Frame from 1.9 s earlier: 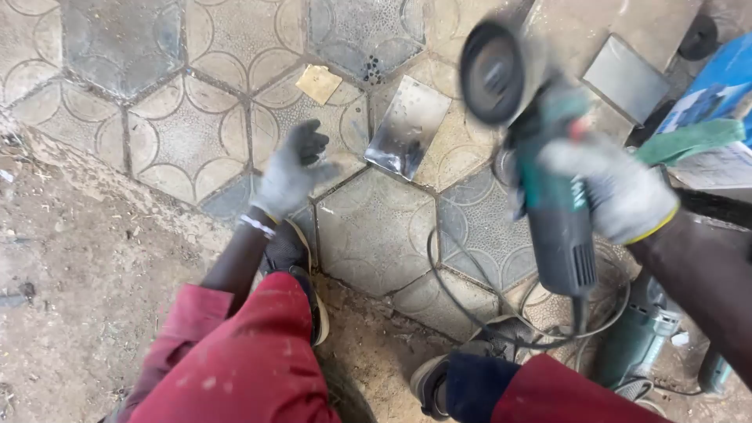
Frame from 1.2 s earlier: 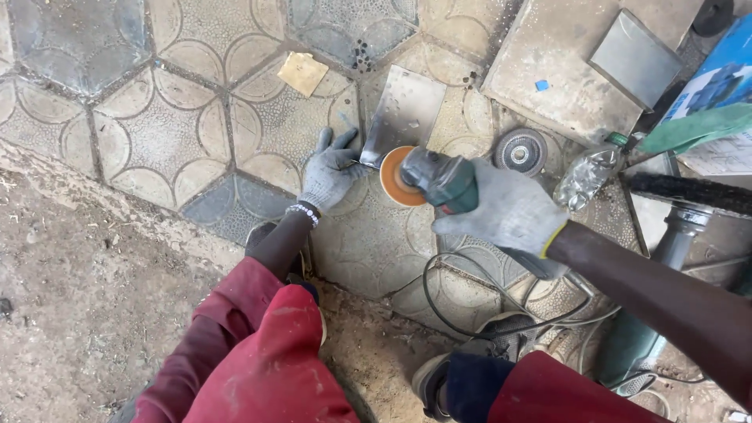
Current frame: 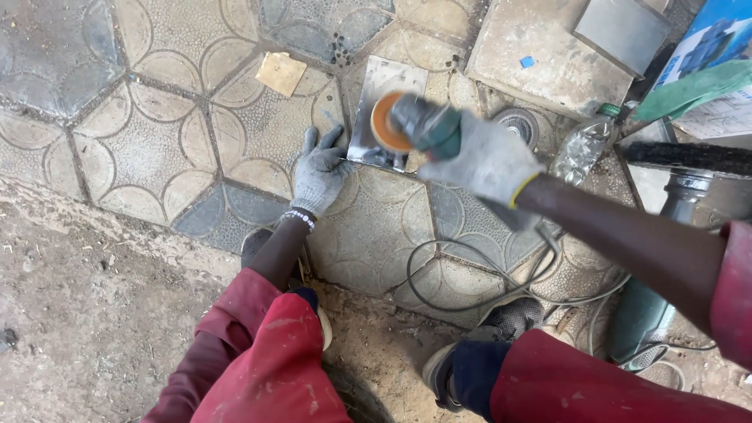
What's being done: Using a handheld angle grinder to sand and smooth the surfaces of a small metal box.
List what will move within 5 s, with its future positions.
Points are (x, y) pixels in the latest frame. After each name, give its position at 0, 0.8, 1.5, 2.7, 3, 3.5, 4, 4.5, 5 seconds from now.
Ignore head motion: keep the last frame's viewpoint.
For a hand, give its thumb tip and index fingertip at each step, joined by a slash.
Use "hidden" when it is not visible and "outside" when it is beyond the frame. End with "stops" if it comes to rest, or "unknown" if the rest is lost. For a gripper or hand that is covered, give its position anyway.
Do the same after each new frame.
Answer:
green angle grinder with orange disc: (458, 148) (473, 127) (466, 148) (468, 121) (442, 175) (470, 103) (465, 123) (451, 180) (454, 150)
right hand: (406, 176)/(447, 143) (433, 146)/(463, 115) (426, 174)/(457, 144) (429, 144)/(467, 109) (409, 198)/(439, 160) (433, 128)/(460, 84) (420, 153)/(449, 124) (417, 212)/(446, 172) (409, 186)/(446, 150)

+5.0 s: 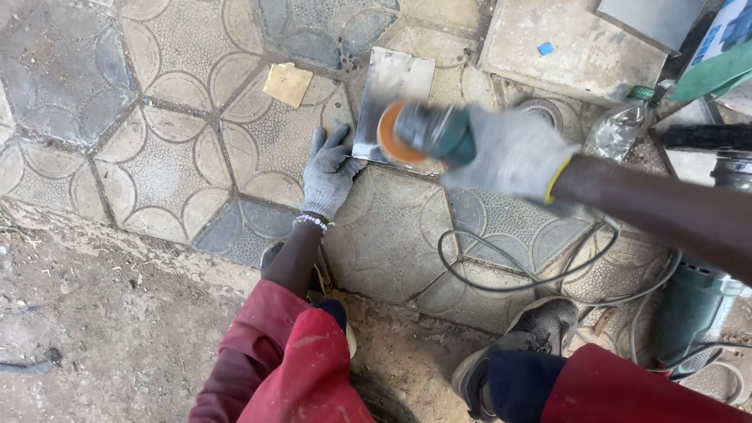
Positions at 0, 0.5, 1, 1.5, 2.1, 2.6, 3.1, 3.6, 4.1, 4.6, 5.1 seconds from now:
green angle grinder with orange disc: (475, 148) (475, 148) (453, 195) (476, 86) (452, 163) (483, 119) (483, 103) (447, 173) (468, 86) (453, 165) (478, 58)
right hand: (429, 189)/(466, 148) (439, 179)/(468, 145) (418, 217)/(449, 171) (434, 113)/(458, 64) (423, 202)/(436, 159) (444, 148)/(478, 107) (444, 134)/(462, 79) (408, 218)/(441, 174) (413, 117)/(447, 72) (415, 205)/(450, 163) (448, 95)/(485, 50)

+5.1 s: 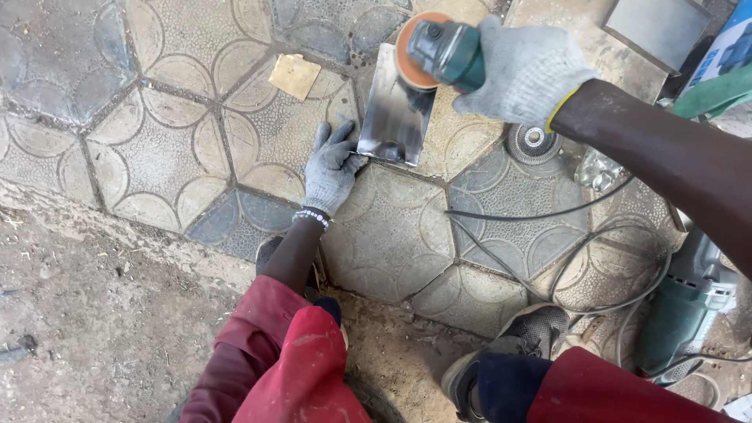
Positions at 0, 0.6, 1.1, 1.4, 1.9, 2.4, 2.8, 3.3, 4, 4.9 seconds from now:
green angle grinder with orange disc: (488, 66) (483, 61) (468, 31) (460, 20) (440, 71) (453, 56) (442, 136) (469, 88) (458, 108) (463, 98)
right hand: (455, 100)/(494, 59) (448, 98)/(487, 50) (444, 73)/(469, 31) (435, 68)/(453, 25) (412, 109)/(429, 62) (424, 99)/(452, 50) (398, 184)/(432, 137) (421, 119)/(443, 76) (413, 139)/(449, 101) (418, 135)/(436, 90)

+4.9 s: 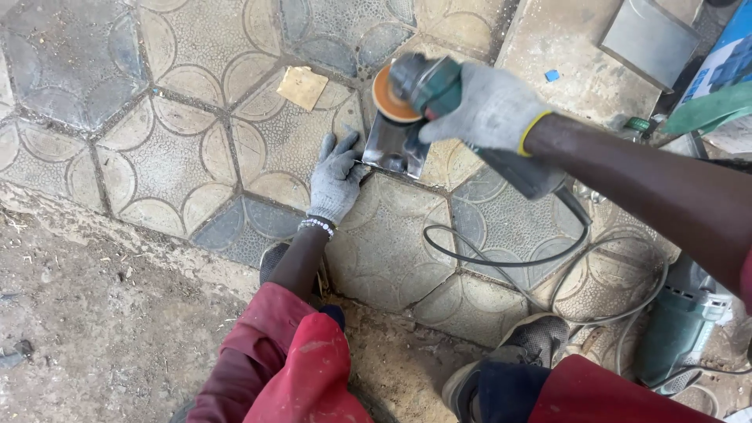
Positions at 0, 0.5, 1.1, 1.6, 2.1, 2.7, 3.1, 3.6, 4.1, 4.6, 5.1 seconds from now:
green angle grinder with orange disc: (465, 110) (477, 126) (460, 130) (426, 183) (430, 163) (453, 120) (444, 183) (468, 164) (494, 116) (461, 176) (464, 183)
right hand: (422, 146)/(439, 103) (437, 159)/(449, 108) (405, 168)/(440, 126) (380, 221)/(416, 181) (387, 201)/(419, 155) (411, 155)/(428, 109) (401, 213)/(435, 179) (430, 196)/(459, 161) (449, 138)/(473, 111) (421, 212)/(452, 174) (425, 219)/(458, 180)

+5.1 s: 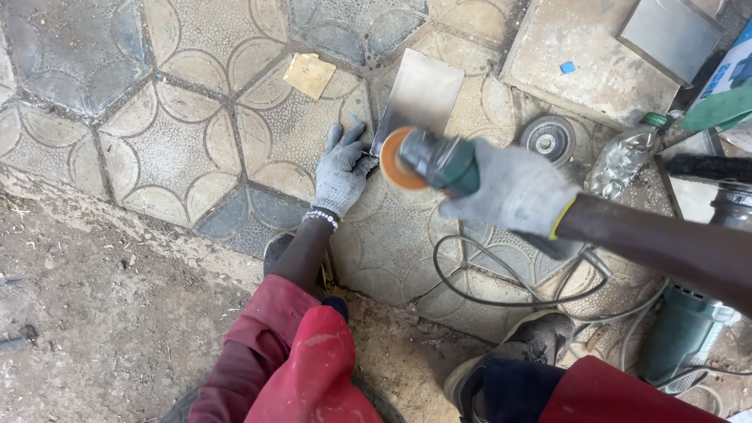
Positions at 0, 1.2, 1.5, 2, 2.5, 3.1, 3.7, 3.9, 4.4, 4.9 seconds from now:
green angle grinder with orange disc: (477, 179) (520, 141) (480, 192) (530, 89) (559, 93) (548, 92) (523, 140) (534, 128) (536, 136) (511, 104)
small metal box: (418, 107) (418, 112) (418, 106) (418, 111) (371, 110) (367, 95) (371, 91) (377, 95) (384, 107) (387, 109)
left hand: (376, 158)/(374, 149) (376, 158)/(376, 150) (377, 157)/(374, 148) (377, 163)/(378, 156) (339, 125)/(344, 121) (411, 135)/(325, 114) (397, 147)/(336, 115) (394, 150)/(378, 123) (393, 157)/(386, 162) (394, 158)/(382, 173)
right hand: (436, 215)/(470, 175) (470, 169)/(505, 133) (440, 224)/(470, 183) (486, 104)/(505, 87) (507, 115)/(533, 95) (492, 112)/(510, 82) (470, 186)/(498, 125) (486, 166)/(519, 120) (488, 170)/(521, 113) (455, 144)/(468, 83)

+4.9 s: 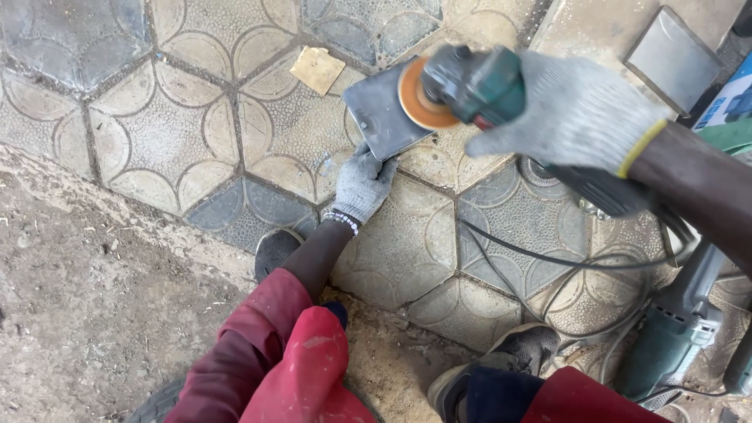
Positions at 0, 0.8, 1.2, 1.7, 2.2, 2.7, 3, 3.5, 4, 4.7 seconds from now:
green angle grinder with orange disc: (523, 115) (523, 146) (497, 128) (479, 122) (450, 145) (443, 144) (491, 108) (516, 119) (544, 147) (554, 110)
small metal box: (391, 109) (393, 108) (392, 108) (391, 108) (393, 104) (392, 104) (393, 109) (392, 105) (393, 94) (373, 98)
left hand: (394, 160)/(381, 174) (393, 160)/(385, 164) (394, 161)/(385, 165) (393, 160)/(385, 162) (396, 160)/(387, 143) (381, 167)/(376, 164) (395, 158)/(386, 160) (393, 156)/(382, 165) (367, 147)/(376, 152) (388, 155)/(326, 98)
right hand: (464, 151)/(481, 91) (475, 189)/(504, 131) (442, 168)/(473, 114) (426, 165)/(457, 110) (396, 181)/(435, 137) (388, 182)/(428, 135) (436, 147)/(467, 92) (460, 157)/(488, 95) (479, 187)/(535, 131) (494, 138)/(539, 90)

